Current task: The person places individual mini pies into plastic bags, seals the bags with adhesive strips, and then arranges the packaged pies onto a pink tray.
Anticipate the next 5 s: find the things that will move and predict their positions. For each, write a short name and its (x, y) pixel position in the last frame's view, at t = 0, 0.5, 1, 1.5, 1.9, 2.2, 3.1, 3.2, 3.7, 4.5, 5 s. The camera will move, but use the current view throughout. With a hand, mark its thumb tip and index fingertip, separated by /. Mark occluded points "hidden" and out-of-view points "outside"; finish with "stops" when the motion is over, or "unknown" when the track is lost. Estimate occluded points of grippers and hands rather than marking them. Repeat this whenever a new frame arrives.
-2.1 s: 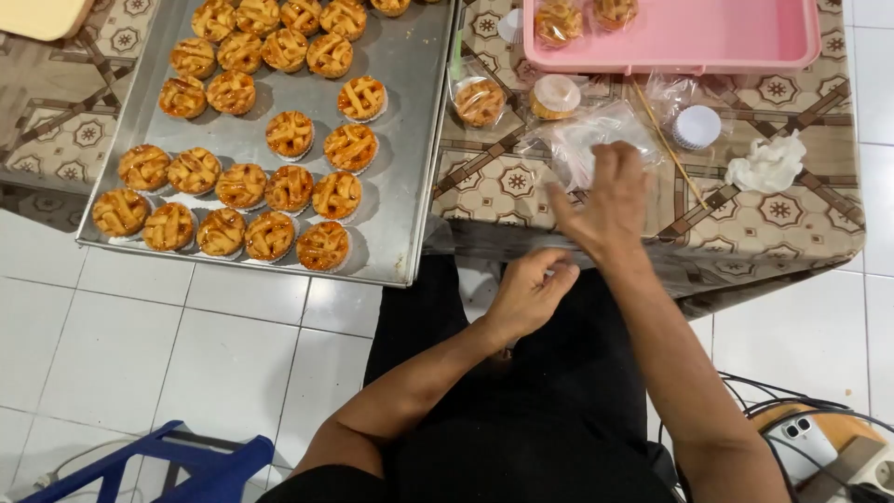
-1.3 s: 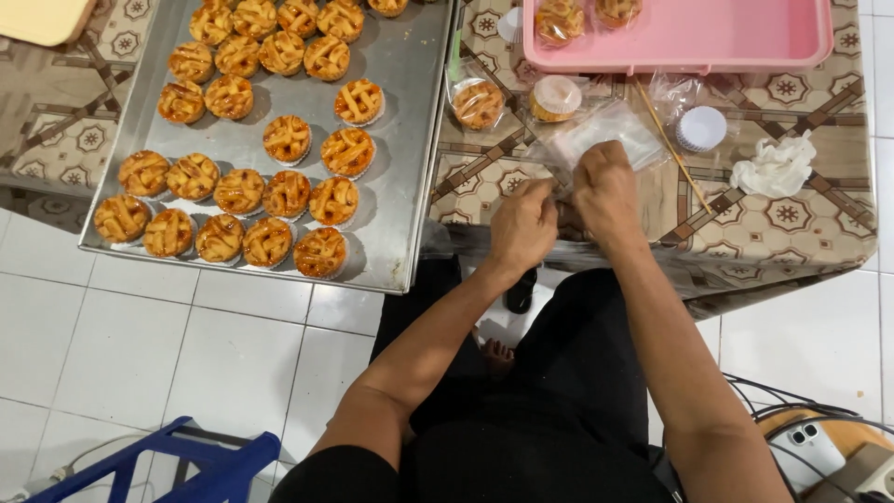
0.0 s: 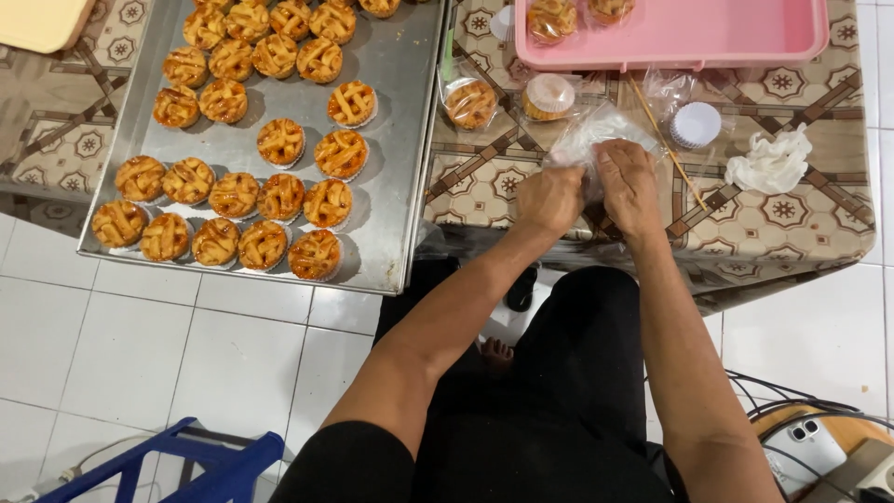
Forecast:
crumpled clear plastic scrap: (668, 89) (668, 89) (668, 89) (668, 89) (668, 89) (668, 89) (668, 89) (671, 87) (677, 46) (690, 223) (705, 237)
clear plastic bag: hidden hidden hidden hidden hidden (572, 211) (440, 252) (471, 265) (529, 204) (520, 177) (520, 177)
left hand: (578, 190)/(575, 195) (584, 187)/(582, 182) (585, 179)/(576, 173) (585, 176)/(581, 172) (583, 189)/(576, 185) (589, 255)/(584, 246) (447, 268)/(453, 270) (468, 285)/(479, 292) (523, 229)/(529, 248) (821, 213)/(841, 173) (854, 216)/(835, 181)
right hand: (602, 152)/(589, 149) (613, 150)/(603, 151) (612, 152)/(606, 149) (607, 155)/(606, 152) (607, 152)/(612, 148) (606, 155)/(626, 131) (687, 91)/(708, 66) (686, 89)/(709, 70) (710, 47)/(715, 41) (775, 225)/(789, 226) (833, 239)/(852, 217)

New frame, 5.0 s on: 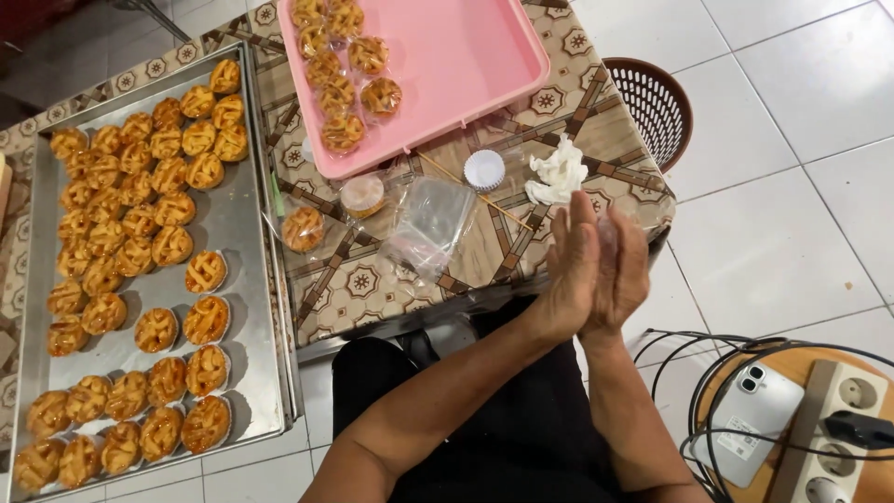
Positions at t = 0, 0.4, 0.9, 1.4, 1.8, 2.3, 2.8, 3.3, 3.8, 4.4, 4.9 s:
stack of clear plastic bags: (430, 224) (430, 224) (430, 224) (430, 224) (430, 224) (430, 224) (430, 224) (430, 224) (442, 193) (437, 199) (407, 229)
crumpled clear plastic scrap: (601, 231) (770, 194) (637, 175) (637, 175) (637, 175) hidden hidden hidden hidden hidden hidden
brown plastic waste basket: (645, 115) (645, 115) (645, 115) (640, 120) (642, 122) (700, 160) (692, 234) stops
clear plastic bag: hidden hidden hidden hidden hidden hidden hidden hidden hidden (417, 230) (360, 312)
left hand: (593, 226)/(592, 188) (590, 284)/(594, 193) (592, 272)/(597, 195) (602, 280)/(609, 198) (606, 257)/(606, 183) (599, 253)/(622, 174) (625, 240)/(616, 181) (409, 256)/(410, 240) (446, 234)/(444, 236) (397, 229)/(399, 235) (308, 265)/(343, 263)
right hand: (610, 240)/(619, 213) (820, 150)/(796, 175) (688, 142)/(682, 151) (617, 170)/(615, 169) (625, 209)/(634, 170) (591, 226)/(615, 214) (586, 316)/(581, 327) (480, 269)/(469, 258) (458, 210)/(457, 190) (446, 209)/(450, 194) (376, 278)/(376, 277)

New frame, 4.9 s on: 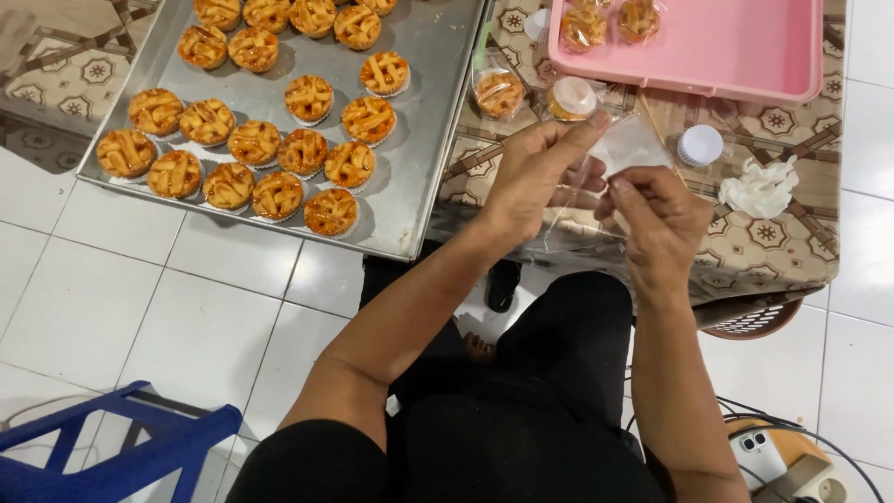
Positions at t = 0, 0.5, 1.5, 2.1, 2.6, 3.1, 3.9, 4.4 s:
clear plastic bag: (580, 203) (606, 184) (557, 229) (534, 253) (537, 252) (530, 246) (481, 240) (473, 235)
left hand: (603, 129)/(590, 150) (611, 207)/(600, 218) (580, 265)/(563, 237) (538, 226)/(531, 239) (552, 228)/(543, 246) (537, 219)/(539, 179) (469, 182)/(461, 158) (466, 183)/(468, 171)
right hand: (615, 182)/(615, 180) (657, 219)/(682, 182) (602, 218)/(599, 209) (575, 257)/(574, 248) (558, 253)/(562, 233) (512, 270)/(507, 227) (611, 141)/(604, 129) (542, 99)/(582, 70)

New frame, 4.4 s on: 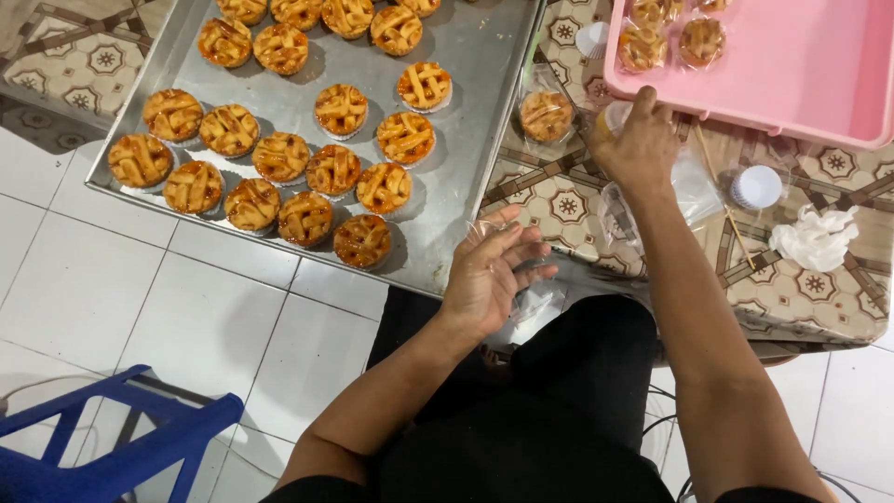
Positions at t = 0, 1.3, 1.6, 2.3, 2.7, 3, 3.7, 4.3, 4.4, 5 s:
mini pie in white paper cup: (613, 120) (586, 216) (617, 252) (657, 308) (664, 301) (689, 297) (696, 274) (727, 274) (740, 271) (733, 270)
clear plastic bag: (520, 279) (563, 282) (575, 315) (586, 354) (601, 347) (616, 338) (640, 316) (651, 309) (652, 297) (595, 207)
wrinkled clear plastic bag: (610, 124) (619, 195) (666, 230) (696, 302) (688, 307) (697, 302) (714, 282) (730, 266) (730, 252) (652, 184)
left hand: (519, 227)/(517, 207) (587, 211)/(584, 195) (615, 261)/(619, 224) (663, 331)/(675, 265) (698, 331)/(684, 275) (722, 323)/(700, 282) (732, 256)/(738, 249) (734, 238)/(740, 240) (726, 222)/(730, 224) (636, 158)/(622, 160)
right hand: (592, 123)/(640, 95) (628, 240)/(657, 179) (744, 254)/(739, 233) (707, 303)/(701, 282) (691, 325)/(664, 300) (696, 315)/(677, 302) (707, 298)/(698, 274) (739, 293)/(735, 274) (750, 290)/(745, 281) (748, 282)/(749, 286)

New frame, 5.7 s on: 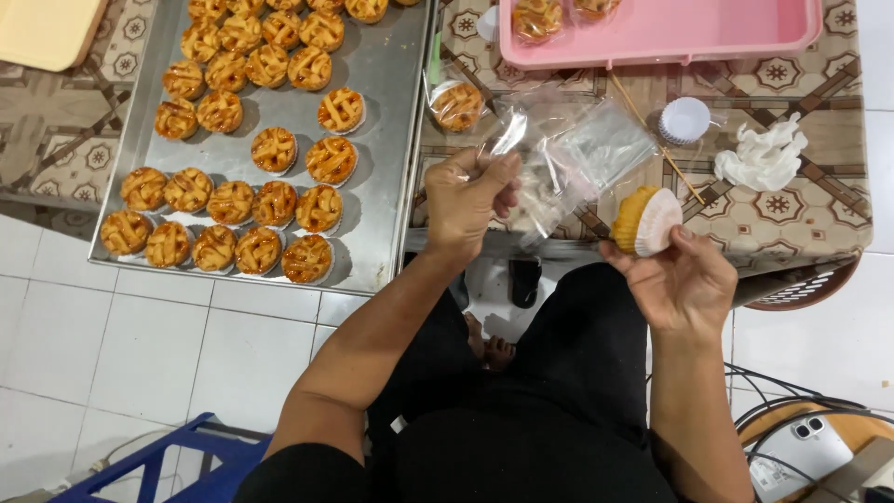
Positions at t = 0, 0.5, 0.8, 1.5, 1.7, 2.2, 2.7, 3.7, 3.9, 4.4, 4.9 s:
mini pie in white paper cup: (647, 221) (637, 241) (631, 243) (607, 267) (609, 272) (590, 281) (564, 280) (574, 283) (582, 276) (572, 282) (567, 297)
clear plastic bag: (528, 175) (521, 180) (535, 214) (545, 218) (546, 239) (516, 244) (484, 249) (543, 215) (557, 217) (538, 236) (544, 258)
left hand: (514, 156)/(509, 175) (513, 169)/(495, 213) (528, 206)/(515, 238) (555, 258)/(534, 233) (569, 284)/(549, 244) (571, 345)/(552, 260) (572, 333)/(550, 264) (522, 298)/(517, 262) (516, 300)/(522, 287) (521, 337)/(518, 323) (524, 308)/(519, 288)
right hand: (677, 234)/(657, 215) (668, 265)/(664, 259) (663, 263)/(660, 256) (643, 289)/(631, 275) (642, 295)/(629, 271) (622, 306)/(614, 274) (590, 305)/(592, 279) (602, 309)/(606, 259) (608, 300)/(615, 249) (595, 305)/(608, 254) (576, 328)/(608, 267)

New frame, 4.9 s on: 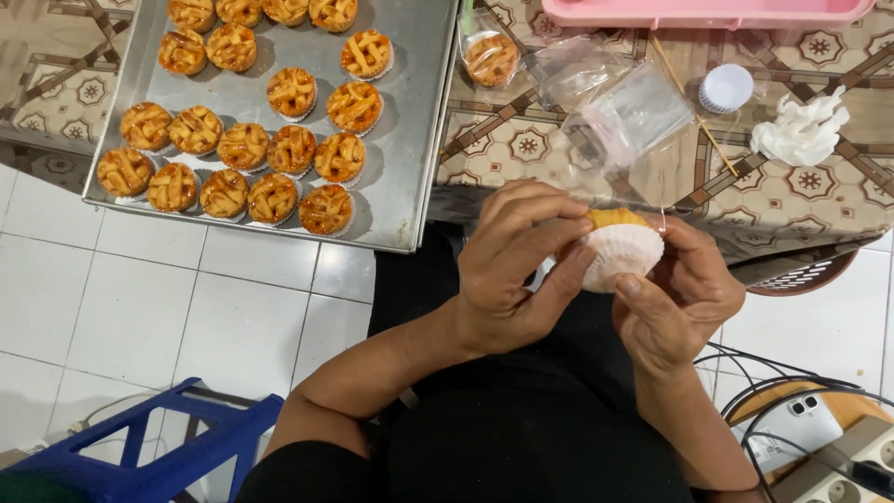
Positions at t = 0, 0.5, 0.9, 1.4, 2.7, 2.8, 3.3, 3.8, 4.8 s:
mini pie in white paper cup: (615, 250) (623, 269) (613, 279) (626, 264) (641, 233) (641, 230) (631, 219) (634, 205) (626, 220)
clear plastic bag: (603, 203) (615, 219) (619, 229) (622, 209) (619, 172) (620, 169) (618, 169) (623, 156) (643, 174)
left hand: (592, 247)/(587, 226) (579, 274)/(596, 232) (579, 267)/(604, 236) (591, 221)/(599, 204) (620, 222)/(625, 206) (620, 218)/(619, 209) (586, 216)/(597, 215) (587, 205)/(600, 186) (633, 248)/(615, 206)
right hand: (625, 281)/(660, 220) (644, 305)/(670, 233) (636, 314)/(653, 237) (645, 289)/(668, 227) (635, 251)/(663, 211) (637, 250)/(666, 210) (634, 245)/(678, 206) (633, 221)/(674, 192) (641, 243)/(705, 179)

